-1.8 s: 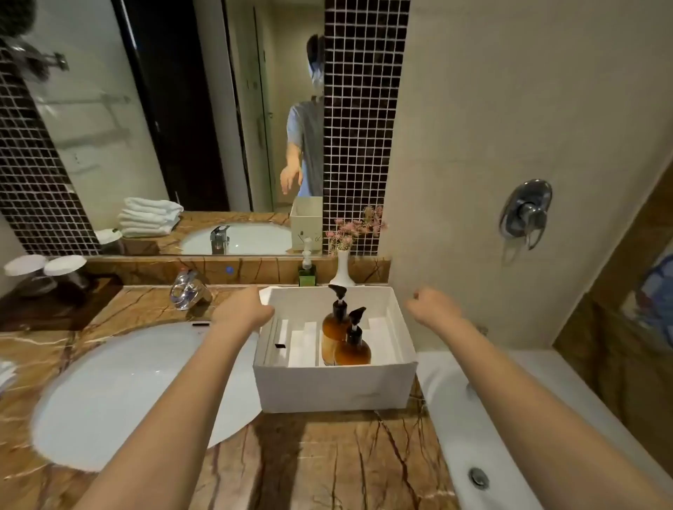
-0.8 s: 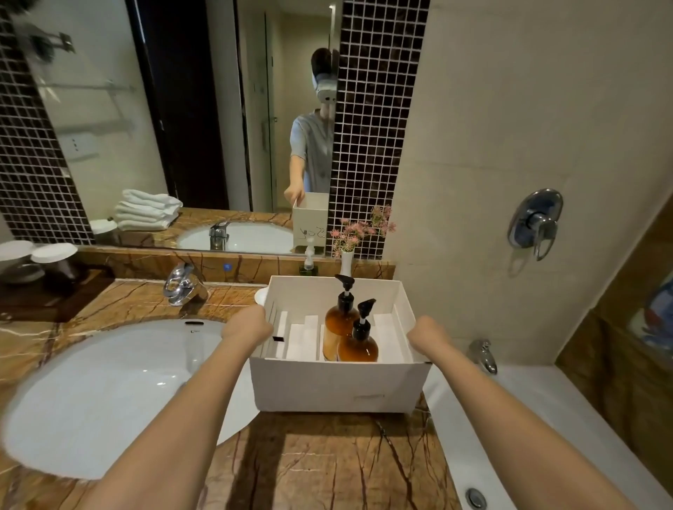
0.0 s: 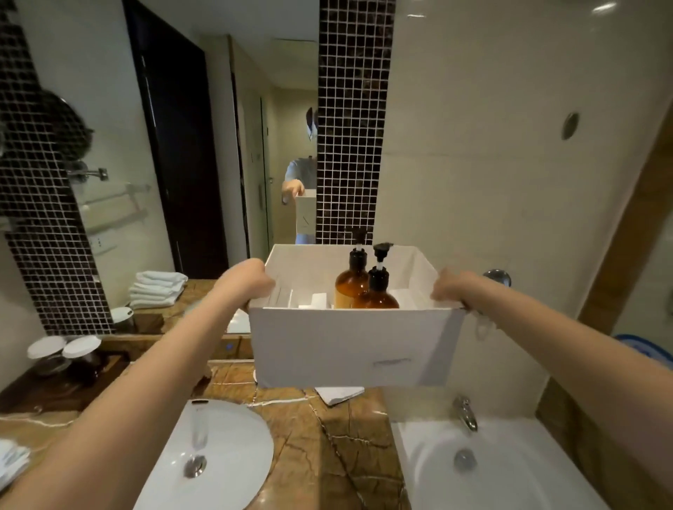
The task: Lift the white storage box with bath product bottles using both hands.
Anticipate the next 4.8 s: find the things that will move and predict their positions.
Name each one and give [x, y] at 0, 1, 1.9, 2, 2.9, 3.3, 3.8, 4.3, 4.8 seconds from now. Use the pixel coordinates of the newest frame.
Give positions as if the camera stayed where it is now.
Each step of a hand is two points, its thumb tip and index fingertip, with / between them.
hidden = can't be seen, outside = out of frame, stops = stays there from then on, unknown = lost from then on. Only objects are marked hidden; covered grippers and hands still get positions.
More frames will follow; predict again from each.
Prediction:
white storage box: [354, 318] [536, 344] hidden hidden hidden hidden hidden hidden hidden
amber pump bottle with yellow label: [352, 286] [549, 297] hidden hidden hidden hidden hidden hidden hidden
amber pump bottle with black label: [376, 300] [593, 326] hidden hidden hidden hidden hidden hidden hidden
left hand: [264, 286]/[265, 290] [423, 270]/[430, 263] unknown
right hand: [440, 295]/[437, 295] outside unknown

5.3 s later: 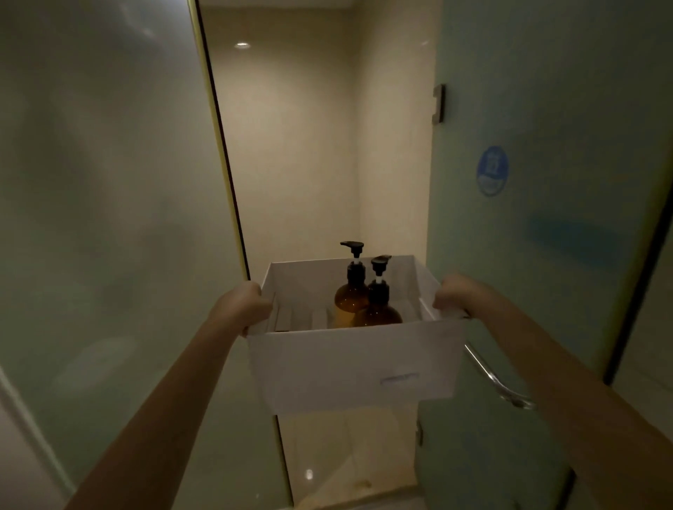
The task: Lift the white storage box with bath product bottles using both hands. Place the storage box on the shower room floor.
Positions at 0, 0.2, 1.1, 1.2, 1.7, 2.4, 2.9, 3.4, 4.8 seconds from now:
white storage box: [355, 334] [346, 307] [333, 246] [332, 242] [317, 229] [269, 222] [227, 237] [197, 256] [213, 354]
amber pump bottle with yellow label: [352, 302] [343, 280] [332, 228] [331, 225] [315, 216] [266, 211] [222, 225] [194, 248] [208, 348]
amber pump bottle with black label: [377, 314] [363, 290] [344, 235] [342, 232] [325, 220] [276, 213] [235, 225] [209, 243] [222, 339]
left hand: [263, 310]/[262, 314] [272, 290]/[273, 293] [293, 231]/[291, 231] [292, 227]/[291, 228] [282, 220]/[283, 220] [240, 217]/[242, 216] [201, 233]/[202, 233] [184, 257]/[188, 254] [208, 365]/[210, 363]
right hand: [439, 307]/[441, 307] [413, 280]/[415, 281] [372, 229]/[375, 230] [369, 226]/[372, 226] [347, 214]/[348, 215] [291, 207]/[290, 208] [244, 220]/[243, 221] [207, 238]/[206, 241] [218, 331]/[221, 333]

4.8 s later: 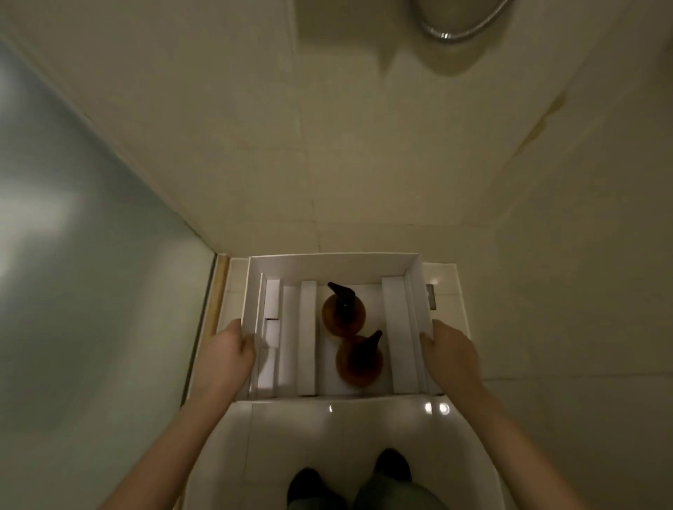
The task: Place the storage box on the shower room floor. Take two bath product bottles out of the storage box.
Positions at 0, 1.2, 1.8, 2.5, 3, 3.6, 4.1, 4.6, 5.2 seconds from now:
white storage box: [336, 328] [337, 343] [337, 346] [337, 346] [337, 346] [337, 346] [337, 346] [337, 346] hidden
amber pump bottle with yellow label: [343, 312] [339, 335] [339, 336] [339, 337] [338, 337] [317, 320] [308, 306] [299, 259] hidden
amber pump bottle with black label: [359, 359] [347, 358] [347, 360] [349, 358] [353, 355] [356, 329] [358, 309] [365, 260] hidden
left hand: [246, 335]/[241, 343] [291, 346]/[290, 349] [303, 344]/[296, 325] [344, 347]/[342, 323] [342, 348]/[339, 326] [323, 332]/[312, 308] [315, 319]/[301, 289] [311, 279]/[292, 236] unknown
right hand: [425, 328]/[426, 337] [379, 344]/[381, 348] [374, 351]/[379, 331] [340, 366]/[344, 351] [349, 370]/[352, 348] [348, 341]/[354, 315] [353, 319]/[357, 290] [355, 276]/[360, 235] unknown

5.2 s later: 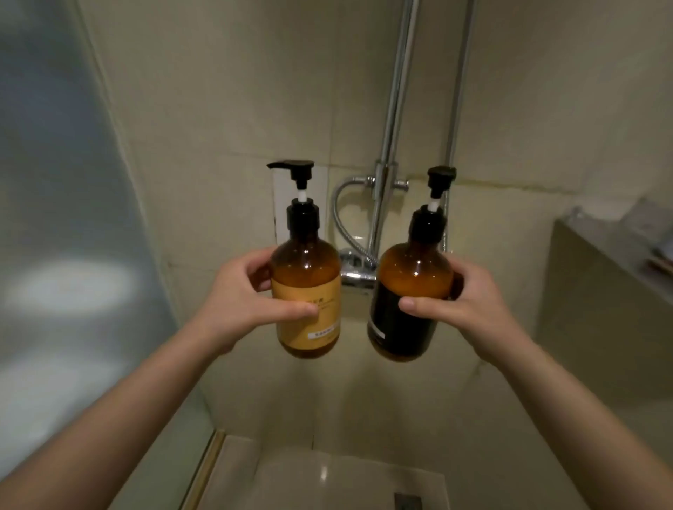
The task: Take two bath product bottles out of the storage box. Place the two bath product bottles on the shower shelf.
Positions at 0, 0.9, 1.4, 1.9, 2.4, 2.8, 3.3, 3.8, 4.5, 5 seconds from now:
amber pump bottle with yellow label: [306, 290] [475, 66] [669, 76] outside outside [669, 168] [662, 177] [652, 146] stops
amber pump bottle with black label: [409, 297] outside outside outside outside outside outside outside outside outside
left hand: [314, 313]/[307, 257] [500, 106]/[468, 47] outside/[644, 67] outside outside outside outside/[671, 174] outside outside outside
right hand: [403, 307]/[404, 266] outside outside outside outside outside outside outside outside outside

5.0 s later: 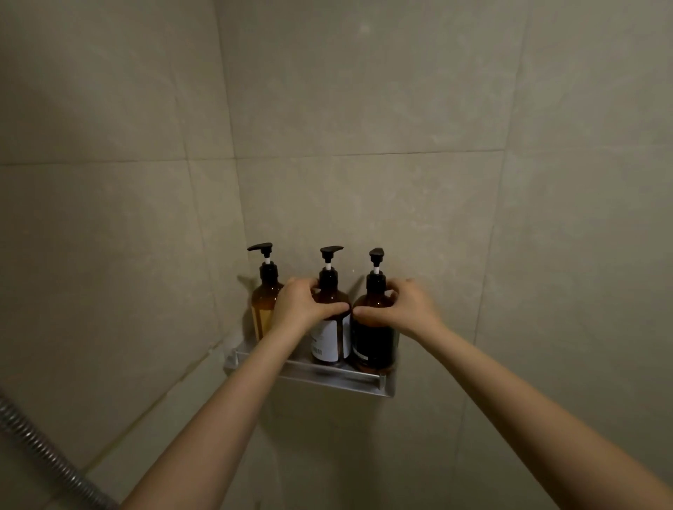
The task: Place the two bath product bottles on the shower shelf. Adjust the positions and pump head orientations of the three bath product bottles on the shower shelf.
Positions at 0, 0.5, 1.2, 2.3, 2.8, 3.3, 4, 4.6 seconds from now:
left hand: [349, 305]/[327, 288] [332, 303]/[322, 288] [332, 305]/[318, 290] [267, 293]/[258, 274] [284, 296]/[261, 277] [286, 298]/[258, 278] [271, 303]/[263, 280] [312, 299]/[312, 285]
right hand: [351, 308]/[372, 286] [356, 312]/[368, 291] [369, 310]/[374, 292] [364, 312]/[370, 286] [364, 312]/[368, 287] [365, 311]/[367, 288] [364, 311]/[367, 288] [378, 244]/[385, 246]

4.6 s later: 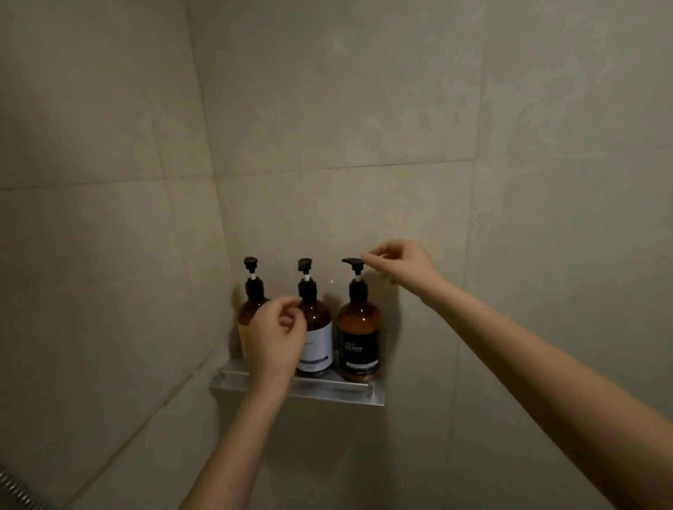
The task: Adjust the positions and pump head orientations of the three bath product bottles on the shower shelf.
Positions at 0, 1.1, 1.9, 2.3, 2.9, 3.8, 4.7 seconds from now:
left hand: [298, 311]/[297, 298] [359, 319]/[348, 298] [308, 294]/[308, 285] [306, 311]/[291, 293] [255, 294]/[256, 287] [261, 312]/[244, 299] [261, 313]/[242, 300]
right hand: [360, 254]/[367, 256] [348, 260]/[350, 261] [351, 242]/[340, 238] [296, 257]/[293, 257] [280, 236]/[289, 245] [254, 260]/[239, 260] [242, 250]/[246, 252]

